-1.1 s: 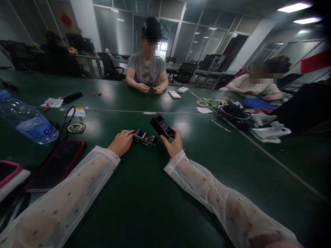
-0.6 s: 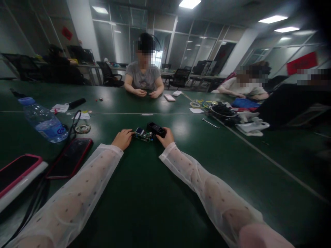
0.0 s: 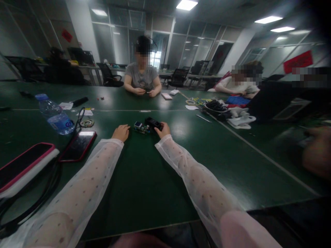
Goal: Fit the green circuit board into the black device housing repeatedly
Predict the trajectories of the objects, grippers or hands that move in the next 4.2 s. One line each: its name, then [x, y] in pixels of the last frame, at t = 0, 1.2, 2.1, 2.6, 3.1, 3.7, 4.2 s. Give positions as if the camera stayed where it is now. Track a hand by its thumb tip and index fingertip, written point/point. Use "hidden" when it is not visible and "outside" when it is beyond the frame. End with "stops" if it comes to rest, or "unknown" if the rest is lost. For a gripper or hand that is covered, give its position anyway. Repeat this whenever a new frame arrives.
black device housing: [154, 124] [149, 123] [144, 129] [145, 129] [145, 129] [152, 119] [154, 125]
right hand: [155, 128]/[160, 123] [151, 130]/[155, 123] [147, 136]/[149, 126] [147, 135]/[149, 126] [147, 135]/[150, 127] [153, 127]/[159, 120] [155, 129]/[160, 125]

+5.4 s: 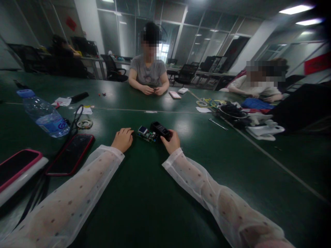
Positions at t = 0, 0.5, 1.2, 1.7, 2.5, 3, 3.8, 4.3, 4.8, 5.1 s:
black device housing: [161, 131] [153, 130] [149, 136] [150, 136] [149, 136] [150, 135] [164, 128] [162, 131] [163, 131] [161, 127]
right hand: [162, 136]/[168, 130] [156, 139]/[162, 129] [152, 145]/[156, 134] [152, 144]/[156, 133] [152, 144]/[156, 134] [153, 144]/[157, 134] [163, 135]/[170, 130] [161, 136]/[172, 129] [162, 136]/[168, 131] [161, 135]/[168, 128]

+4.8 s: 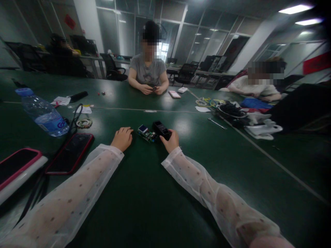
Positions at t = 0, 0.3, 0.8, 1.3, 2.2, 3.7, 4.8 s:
black device housing: [162, 130] [160, 126] [153, 129] [150, 134] [148, 136] [162, 130] [162, 131]
right hand: [161, 136]/[167, 130] [160, 134]/[167, 127] [155, 138]/[161, 129] [151, 143]/[155, 131] [152, 144]/[153, 132] [162, 136]/[168, 131] [162, 137]/[168, 130]

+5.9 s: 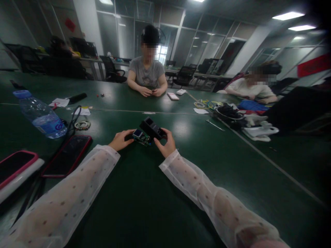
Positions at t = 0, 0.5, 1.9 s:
black device housing: [153, 129] [146, 135] [144, 139]
right hand: [155, 139]/[161, 129] [150, 144]/[153, 132] [148, 148]/[149, 137]

